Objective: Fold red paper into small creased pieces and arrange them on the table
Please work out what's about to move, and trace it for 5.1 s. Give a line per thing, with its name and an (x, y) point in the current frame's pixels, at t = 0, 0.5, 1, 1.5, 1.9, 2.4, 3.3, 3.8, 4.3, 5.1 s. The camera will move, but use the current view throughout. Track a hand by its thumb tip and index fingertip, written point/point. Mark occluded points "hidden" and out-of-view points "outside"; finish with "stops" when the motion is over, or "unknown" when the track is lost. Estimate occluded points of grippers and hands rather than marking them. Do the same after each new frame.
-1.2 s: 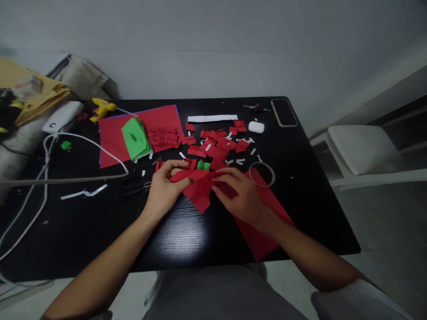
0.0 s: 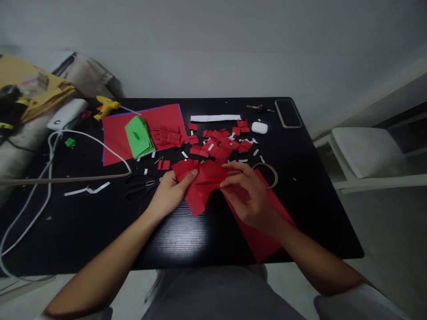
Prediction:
creased red paper sheet with folded flaps: (202, 183) (206, 184) (205, 179) (208, 175) (207, 176) (209, 177) (208, 176) (207, 179) (215, 196) (220, 206)
left hand: (201, 170)/(199, 179) (208, 182)/(201, 174) (198, 177)/(183, 170) (195, 179)/(204, 174) (205, 185)/(210, 177) (206, 187)/(212, 179) (203, 179)/(205, 179) (203, 180)/(201, 177) (201, 196)/(209, 200) (198, 208)/(211, 212)
right hand: (225, 187)/(221, 188) (224, 184)/(225, 184) (226, 185)/(218, 187) (226, 185)/(216, 182) (210, 189)/(214, 180) (217, 183)/(215, 183) (214, 194)/(204, 191) (234, 175)/(234, 167) (228, 168)/(211, 166) (220, 195)/(211, 186)

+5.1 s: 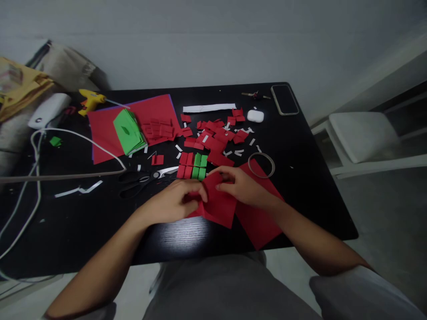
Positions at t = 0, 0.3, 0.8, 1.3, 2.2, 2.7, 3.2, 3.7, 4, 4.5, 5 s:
creased red paper sheet with folded flaps: (217, 198) (219, 200) (200, 164) (201, 164) (211, 160) (207, 163) (201, 169) (201, 176) (202, 171) (200, 171) (212, 172)
left hand: (194, 202)/(208, 205) (200, 212)/(211, 216) (198, 176)/(200, 172) (198, 174)/(202, 169) (207, 183)/(211, 168) (200, 185)/(203, 169) (205, 181)/(205, 175) (204, 184)/(207, 181) (207, 187)/(211, 179) (207, 186)/(211, 176) (200, 192)/(202, 184)
right hand: (216, 188)/(207, 179) (212, 188)/(209, 185) (230, 157)/(224, 147) (207, 180)/(219, 153) (221, 162)/(221, 164) (219, 164)/(218, 163) (210, 174)/(209, 172) (211, 174)/(209, 173) (215, 172)/(212, 167) (210, 187)/(207, 164) (219, 167)/(216, 157)

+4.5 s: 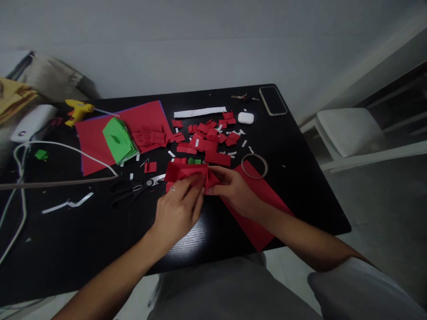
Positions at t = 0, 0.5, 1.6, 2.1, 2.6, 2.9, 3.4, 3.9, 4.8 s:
creased red paper sheet with folded flaps: (193, 176) (205, 177) (198, 185) stops
left hand: (201, 191)/(204, 180) (194, 198)/(195, 189) (204, 182)/(193, 177) (199, 184)/(192, 177) stops
right hand: (204, 192)/(200, 169) (212, 171)/(209, 161) (206, 179)/(201, 167) (206, 179)/(201, 168) (207, 180)/(201, 169) (209, 183)/(202, 170) (203, 179)/(204, 173) (209, 181)/(203, 172) (208, 182)/(203, 174)

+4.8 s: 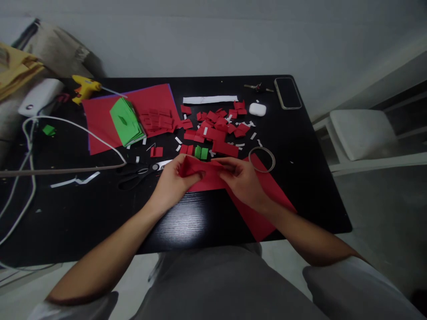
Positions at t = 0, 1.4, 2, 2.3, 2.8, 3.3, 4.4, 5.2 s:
creased red paper sheet with folded flaps: (205, 173) (211, 174) (204, 168) (201, 169) (198, 167) (195, 170) (196, 175) (196, 173)
left hand: (205, 173)/(200, 166) (211, 176)/(202, 165) (207, 170)/(200, 160) (204, 171)/(198, 157) (206, 172)/(201, 156) (203, 173)/(198, 160) stops
right hand: (214, 171)/(210, 162) (214, 164)/(219, 155) (214, 165)/(214, 157) (216, 169)/(211, 157) (218, 169)/(212, 161) (213, 176)/(211, 163) (210, 174)/(210, 170) (211, 168)/(210, 172)

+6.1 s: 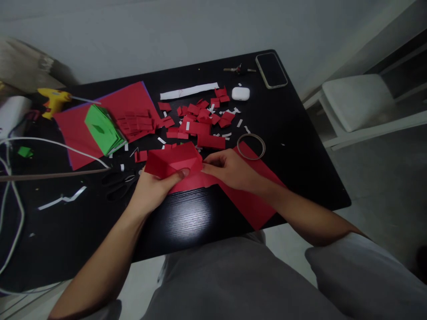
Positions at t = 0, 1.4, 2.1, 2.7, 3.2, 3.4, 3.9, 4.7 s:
creased red paper sheet with folded flaps: (182, 167) (182, 168) (184, 170) (183, 171) (180, 177) (180, 196) (177, 195) (178, 178)
left hand: (189, 170)/(181, 159) (190, 170)/(180, 157) (191, 171)/(182, 159) (193, 171)/(184, 160) (185, 176)/(182, 162) (175, 188)/(182, 171) (183, 187)/(182, 173) (185, 176)/(181, 166)
right hand: (194, 169)/(200, 175) (196, 172)/(198, 170) (195, 168)/(195, 169) (195, 173)/(197, 170) (195, 171)/(194, 167) (201, 171)/(194, 172) (202, 174)/(195, 175) (196, 165)/(197, 168)

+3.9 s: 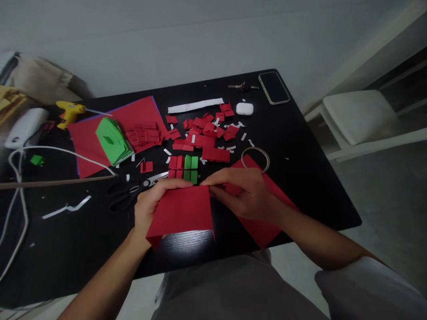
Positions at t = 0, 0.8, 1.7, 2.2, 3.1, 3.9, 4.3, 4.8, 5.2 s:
creased red paper sheet with folded flaps: (182, 211) (183, 191) (181, 181) (185, 182) (201, 186) (199, 182) (194, 181) (190, 189) (195, 189)
left hand: (188, 201)/(187, 187) (190, 189)/(186, 179) (189, 178)/(183, 170) (192, 180)/(186, 171) (200, 188)/(195, 179) (195, 182)/(190, 174) (188, 178)/(185, 168) (179, 186)/(182, 172) (183, 190)/(186, 184)
right hand: (208, 189)/(200, 190) (202, 180)/(202, 182) (204, 176)/(203, 177) (199, 195)/(197, 171) (209, 180)/(205, 171) (206, 177)/(203, 167) (205, 177)/(203, 164) (227, 183)/(202, 172) (210, 180)/(201, 168)

